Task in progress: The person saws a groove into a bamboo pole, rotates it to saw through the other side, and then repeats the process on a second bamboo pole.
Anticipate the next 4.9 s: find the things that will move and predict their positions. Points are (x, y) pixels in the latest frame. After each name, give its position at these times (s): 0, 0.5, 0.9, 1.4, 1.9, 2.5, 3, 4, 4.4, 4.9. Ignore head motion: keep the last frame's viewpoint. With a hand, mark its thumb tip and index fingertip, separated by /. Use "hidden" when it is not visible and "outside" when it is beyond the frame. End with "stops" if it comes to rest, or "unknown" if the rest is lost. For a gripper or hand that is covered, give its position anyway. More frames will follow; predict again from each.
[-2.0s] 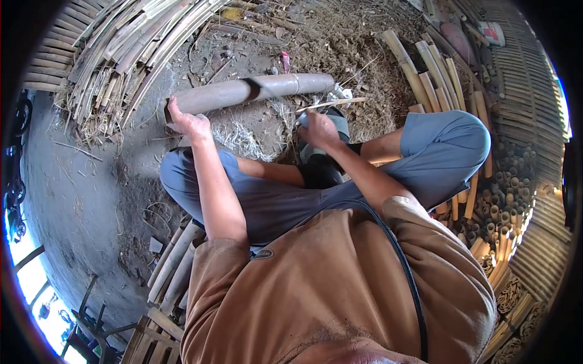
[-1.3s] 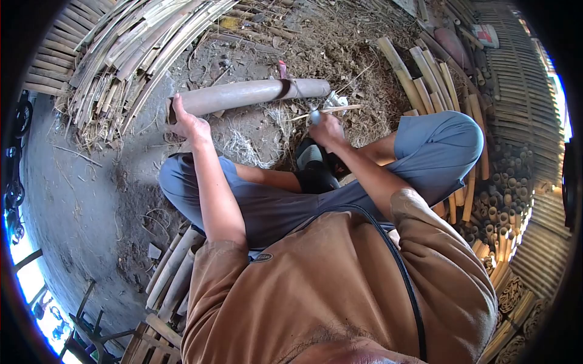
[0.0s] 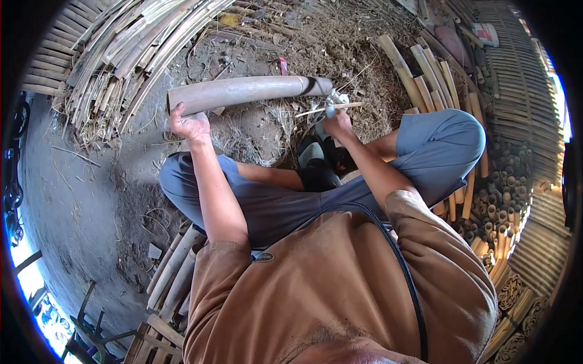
smooth gray-brown bamboo pole: (251, 88) (249, 89) (251, 91) (253, 91) (253, 90) (252, 88) (253, 100) stops
long blade with a pale handle: (323, 96) (313, 96) (306, 98) (310, 97) (306, 100) (324, 95) (306, 100) (310, 101) (293, 105) (298, 103)
left hand: (178, 103)/(177, 93) (178, 96)/(170, 99) (178, 103)/(175, 98) (180, 106)/(177, 96) (179, 99)/(174, 102) (178, 93)/(170, 102) (174, 101)/(175, 99) (174, 103)/(176, 102) (175, 103)/(178, 106) (170, 106)/(171, 103)
right hand: (323, 120)/(327, 116) (320, 120)/(326, 114) (316, 122)/(322, 113) (319, 121)/(320, 118) (315, 124)/(320, 117) (328, 123)/(331, 123) (310, 124)/(314, 117) (312, 125)/(314, 128) (305, 127)/(308, 125) (304, 125)/(308, 121)

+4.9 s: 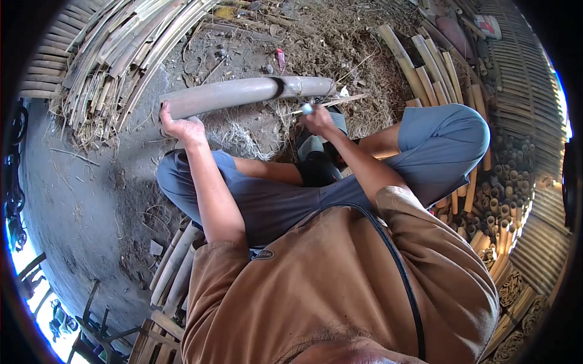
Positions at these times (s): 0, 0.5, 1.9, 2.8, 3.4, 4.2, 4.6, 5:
smooth gray-brown bamboo pole: (248, 90) (247, 89) (236, 92) (234, 108) (244, 103) (266, 60) (399, 36) hidden
long blade with a pale handle: (296, 95) (300, 93) (299, 86) outside outside outside outside outside
left hand: (164, 104)/(165, 100) (167, 98)/(163, 101) (168, 103)/(170, 95) (164, 117)/(163, 122) (188, 110)/(169, 117) (200, 93)/(187, 90) (285, 22)/(288, 17) (300, 33)/(307, 30)
right hand: (303, 118)/(306, 114) (305, 115)/(309, 118) (317, 105)/(325, 102) outside outside (386, 0)/(363, 2) (380, 7)/(369, 16) (374, 18)/(354, 23)

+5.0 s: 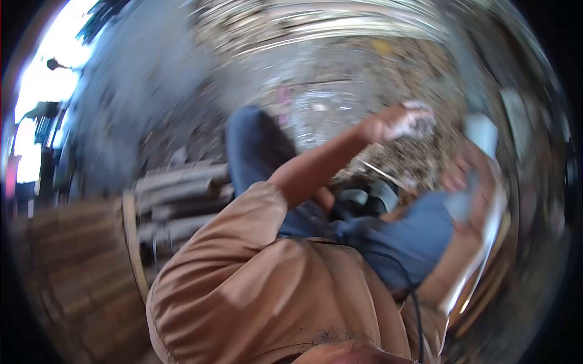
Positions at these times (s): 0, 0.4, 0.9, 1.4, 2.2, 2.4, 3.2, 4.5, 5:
long blade with a pale handle: (475, 114) (448, 80) (431, 79) (425, 76) (446, 77) (440, 74) (457, 120) (358, 144) (363, 141)
pale streaked bamboo pole with a node: (178, 192) (178, 192) (178, 192) (178, 192) (150, 184) (110, 161) (351, 109) (349, 111) (348, 104)
left hand: (424, 117)/(430, 118) (181, 147)/(189, 136) (198, 193)/(186, 189) (201, 209)/(188, 200) (167, 168)/(151, 159) (100, 163)/(72, 168) (295, 75)/(286, 70) (279, 69)/(285, 68) (289, 70)/(276, 68)
right hand: (476, 152)/(462, 144) (459, 120)/(443, 103) (443, 118)/(432, 106) (437, 117)/(430, 103) (451, 117)/(441, 106) (448, 117)/(438, 106) (444, 155)/(444, 153) (359, 174)/(369, 166) (362, 170)/(368, 168)

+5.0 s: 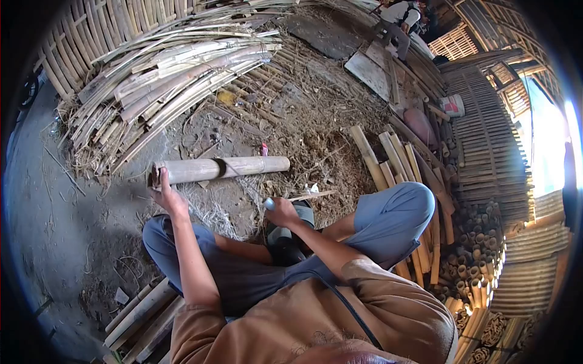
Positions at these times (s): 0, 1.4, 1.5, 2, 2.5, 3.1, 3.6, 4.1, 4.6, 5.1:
long blade with a pale handle: (252, 189) (246, 193) (257, 193) (253, 187) (261, 185) (271, 181) (245, 193) (262, 189) (253, 193) (259, 191)
pale streaked bamboo pole with a node: (223, 167) (220, 182) stops
left hand: (164, 169)/(153, 172) (159, 174)/(157, 177) (158, 178)/(157, 180) (159, 177)/(158, 177) (160, 178)/(159, 177) (158, 178)/(159, 179) (159, 177)/(159, 177) (162, 176)/(163, 174) (163, 178)/(163, 176) (164, 180)/(165, 170)
right hand: (267, 211)/(271, 207) (260, 214)/(263, 212) (267, 215)/(271, 213) (265, 209)/(270, 199) (266, 208)/(269, 209) (274, 201)/(284, 198) (260, 213)/(266, 196) (269, 205)/(277, 194) (263, 211)/(267, 199) (265, 208)/(272, 196)

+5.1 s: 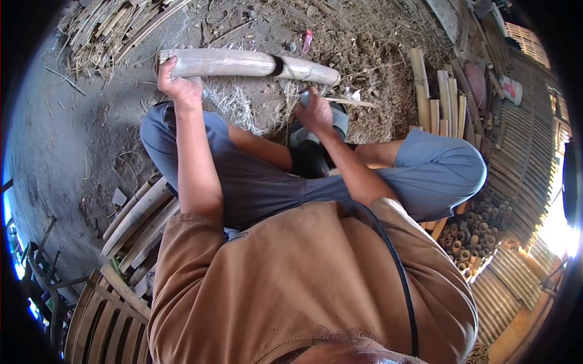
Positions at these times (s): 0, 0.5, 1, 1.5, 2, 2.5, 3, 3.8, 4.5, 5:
long blade with a pale handle: (295, 82) (305, 79) (309, 78) (313, 77) (322, 76) (319, 77) (317, 77) (281, 79) (288, 84) (290, 82)
left hand: (170, 60)/(173, 48) (172, 63)/(178, 45) (174, 65)/(179, 44) (175, 66)/(181, 40) (175, 65)/(183, 39) (174, 53)/(176, 42) (171, 51)/(173, 48) (171, 47)/(174, 44) (170, 51)/(166, 55) (172, 49)/(168, 58)
right hand: (298, 104)/(310, 91) (304, 102)/(317, 92) (308, 100)/(321, 90) (312, 98)/(323, 91) (318, 100)/(329, 92) (314, 102)/(324, 97) (314, 101)/(325, 93) (288, 108)/(296, 95) (293, 109)/(299, 105) (296, 109)/(300, 105)

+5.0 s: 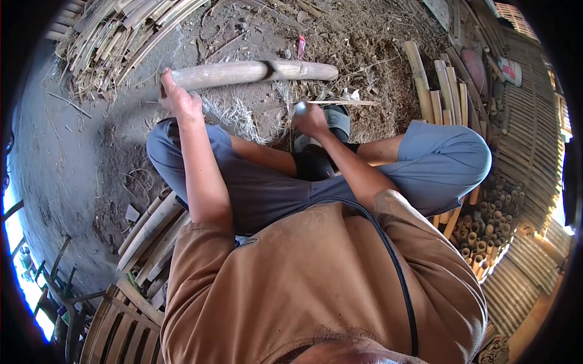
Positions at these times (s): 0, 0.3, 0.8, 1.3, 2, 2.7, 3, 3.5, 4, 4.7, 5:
long blade with a pale handle: (287, 89) (287, 88) (289, 87) (292, 87) (294, 85) (308, 83) (314, 83) (314, 83) (312, 83) (294, 88) (312, 79)
left hand: (168, 69)/(166, 78) (171, 62)/(170, 68) (171, 62)/(173, 67) (172, 61)/(174, 64) (172, 63)/(173, 65) (173, 60)/(175, 60) stops
right hand: (295, 115)/(299, 111) (296, 111)/(293, 113) (293, 114)/(295, 114) (296, 113)/(301, 109) (301, 110)/(304, 106) (305, 108)/(312, 106) (311, 107)/(315, 109) (311, 110)/(313, 114) (307, 112)/(308, 117) (296, 115)/(300, 111) (311, 107)/(315, 106)

